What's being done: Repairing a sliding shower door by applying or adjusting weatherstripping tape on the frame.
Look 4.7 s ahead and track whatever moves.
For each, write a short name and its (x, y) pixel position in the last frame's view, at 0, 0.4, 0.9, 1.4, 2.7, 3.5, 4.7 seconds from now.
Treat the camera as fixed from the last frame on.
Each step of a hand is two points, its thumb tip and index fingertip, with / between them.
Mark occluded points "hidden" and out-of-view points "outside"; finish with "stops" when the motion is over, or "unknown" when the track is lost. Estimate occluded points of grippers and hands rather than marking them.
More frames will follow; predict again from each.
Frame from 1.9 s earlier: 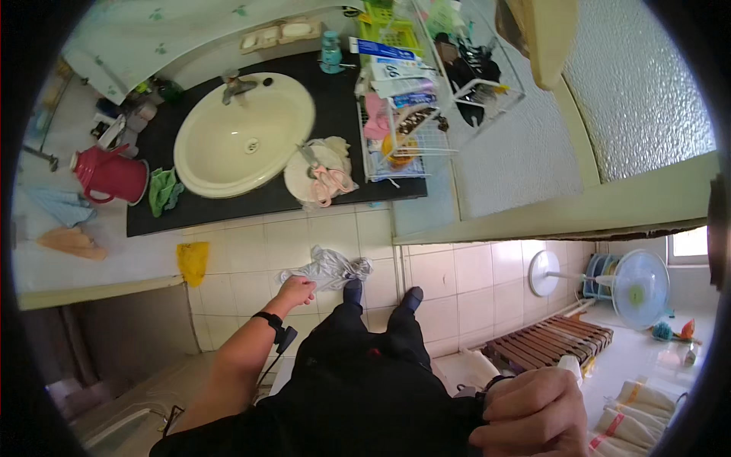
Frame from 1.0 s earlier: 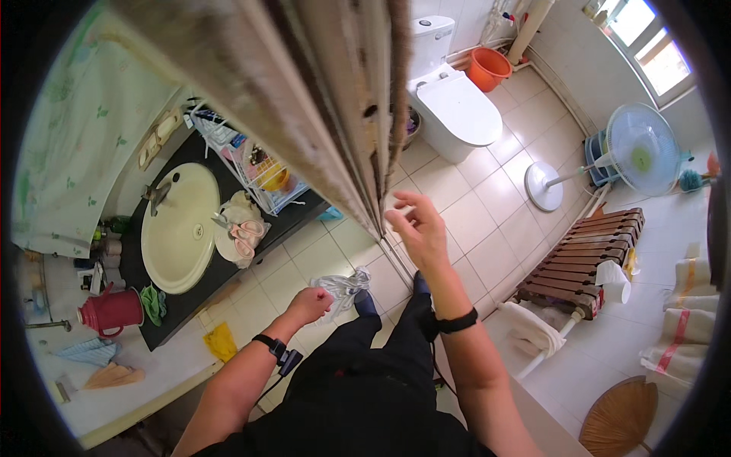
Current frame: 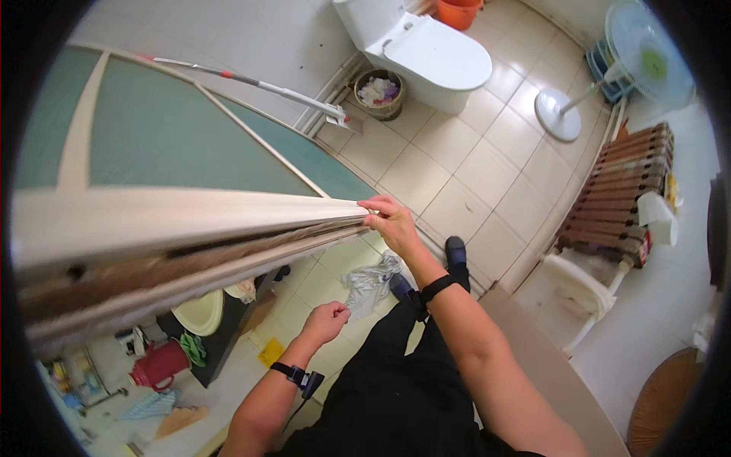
left hand: (347, 313)/(346, 314) (357, 317)/(356, 319) (367, 297)/(368, 299) (376, 228)/(378, 230) (384, 217)/(381, 225) (390, 222)/(386, 223) (359, 291)/(356, 302)
right hand: (364, 219)/(361, 202) (368, 222)/(364, 208) (381, 225)/(383, 214) (387, 222)/(386, 223) (385, 226)/(385, 225) (381, 220)/(382, 223) (419, 253)/(419, 255)

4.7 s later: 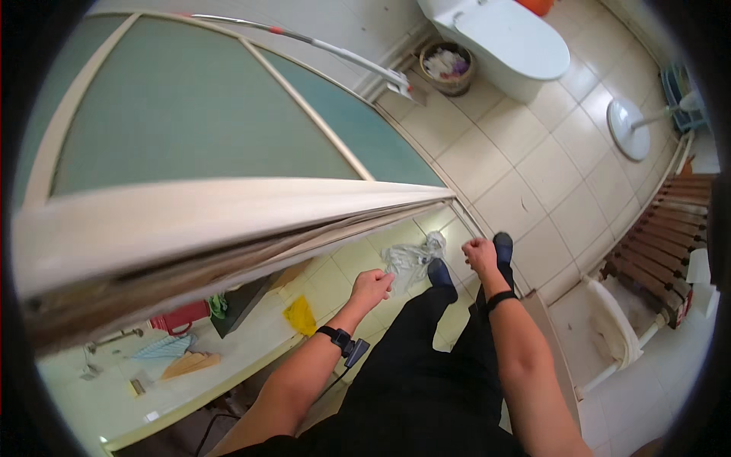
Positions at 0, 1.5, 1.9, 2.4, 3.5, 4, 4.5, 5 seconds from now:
small white tape piece: hidden hidden hidden hidden (259, 233) (251, 237) (249, 275) (269, 306)
left hand: (393, 276)/(388, 287) (264, 242)/(260, 238) (261, 237)/(261, 236) (266, 236)/(266, 241) (260, 236)/(264, 239) (247, 238)/(253, 240) (242, 278)/(251, 277) (262, 308)/(267, 307)
right hand: (465, 247)/(465, 249) (389, 276)/(389, 273) (415, 281)/(416, 279) (420, 282)/(421, 281) (436, 289)/(438, 286) (434, 291)/(435, 286) (395, 284)/(392, 281) (340, 296)/(335, 286)

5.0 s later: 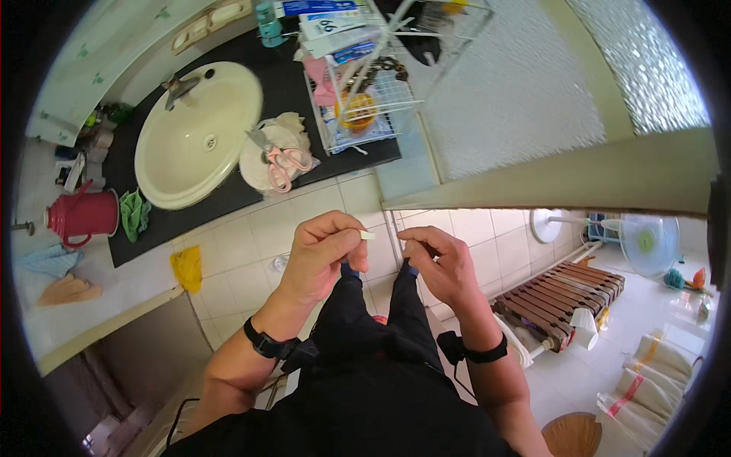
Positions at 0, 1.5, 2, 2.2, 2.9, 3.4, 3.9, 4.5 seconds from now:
brown fuzzy weatherstrip: hidden (609, 112) (638, 111) (656, 117) (650, 117) (627, 96) (577, 57) (553, 37)
small white tape piece: (367, 235) (431, 246) (453, 246) (463, 246) (472, 240) (561, 223) (567, 222) (563, 208)
left hand: (353, 235)/(361, 235) (425, 245)/(423, 249) unknown
right hand: (410, 246)/(403, 236) (514, 206)/(523, 195) (566, 195)/(577, 184) (564, 197)/(576, 188) (563, 192)/(572, 187) (565, 196)/(571, 189) (552, 188)/(557, 180) (549, 191)/(558, 184)

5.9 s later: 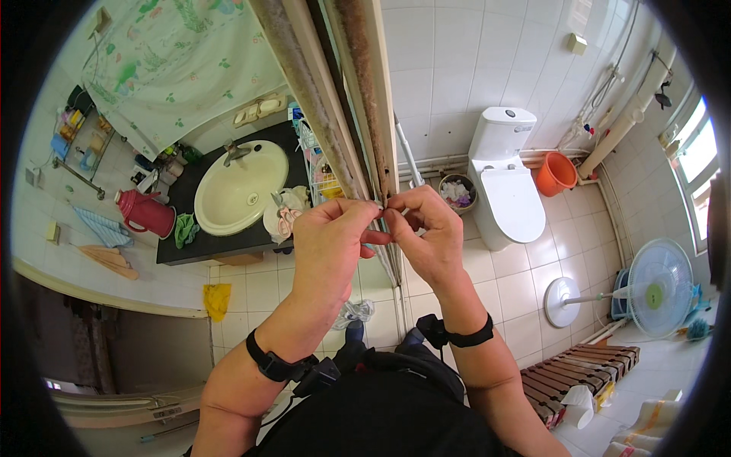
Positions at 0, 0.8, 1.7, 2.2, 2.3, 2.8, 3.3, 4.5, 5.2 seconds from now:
brown fuzzy weatherstrip: (370, 109) (371, 103) (378, 104) (381, 103) (381, 104) (376, 107) (387, 105) (442, 95) (453, 92)
left hand: (372, 205)/(377, 208) (373, 204)/(378, 206) (380, 211)/(376, 201) (390, 211)/(379, 203) (390, 210)/(381, 203) (390, 212)/(385, 205) (388, 216)/(386, 205) (393, 223)/(392, 206) (397, 219)/(395, 206)

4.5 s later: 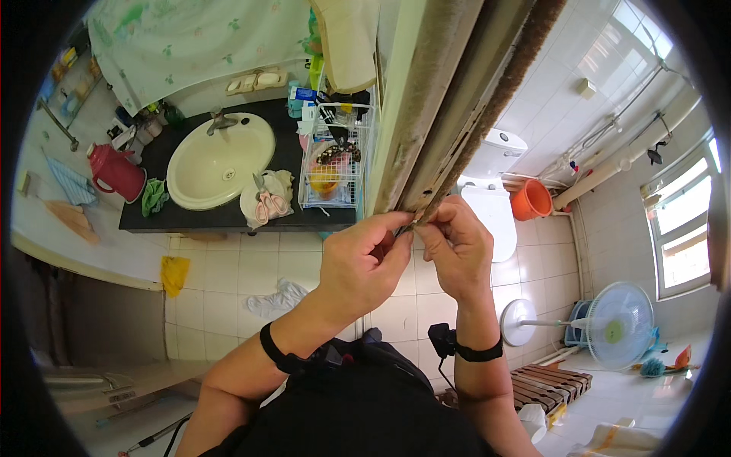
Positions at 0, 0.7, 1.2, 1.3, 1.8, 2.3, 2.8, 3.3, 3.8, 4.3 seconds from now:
brown fuzzy weatherstrip: (485, 121) (498, 122) (423, 119) (424, 119) (391, 117) (321, 81) (317, 91) (316, 76) (324, 68) (332, 68)
left hand: (406, 238)/(408, 220) (412, 235)/(411, 221) (403, 233)/(402, 221) (404, 236)/(403, 223) (407, 235)/(398, 212) (385, 218)/(383, 206) (385, 222)/(382, 209) (384, 220)/(381, 211) (392, 216)/(386, 208) (393, 217)/(384, 209)
right hand: (418, 227)/(422, 222) (422, 231)/(426, 218) (415, 225)/(421, 217) (413, 226)/(420, 219) (411, 234)/(415, 224) (410, 232)/(412, 221) (405, 220)/(403, 220) (409, 215)/(400, 223) (417, 218)/(407, 224) (424, 230)/(420, 233)

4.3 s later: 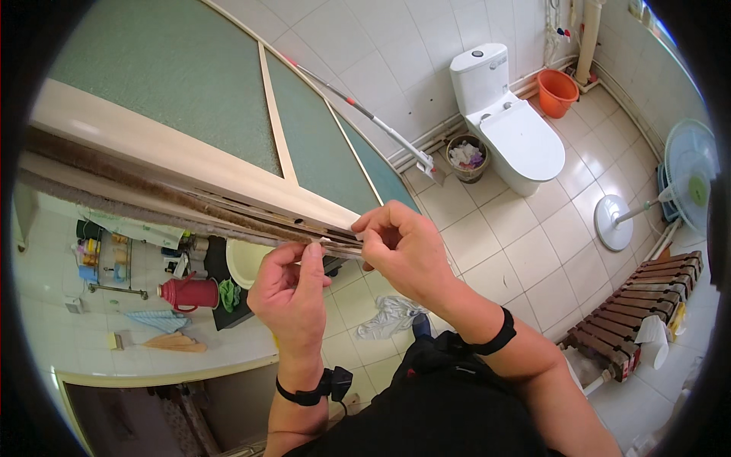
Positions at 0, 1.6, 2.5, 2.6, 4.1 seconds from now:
brown fuzzy weatherstrip: (188, 202) (252, 188) (354, 104) (357, 103) (302, 156)
left hand: (312, 248)/(307, 244) (337, 241)/(321, 243) (356, 239)/(339, 240) (356, 239)/(340, 240) (338, 239)/(312, 255)
right hand: (366, 232)/(368, 236) (378, 243)/(359, 231) (386, 238)/(363, 224) (386, 237)/(363, 224) (388, 218)/(370, 216)

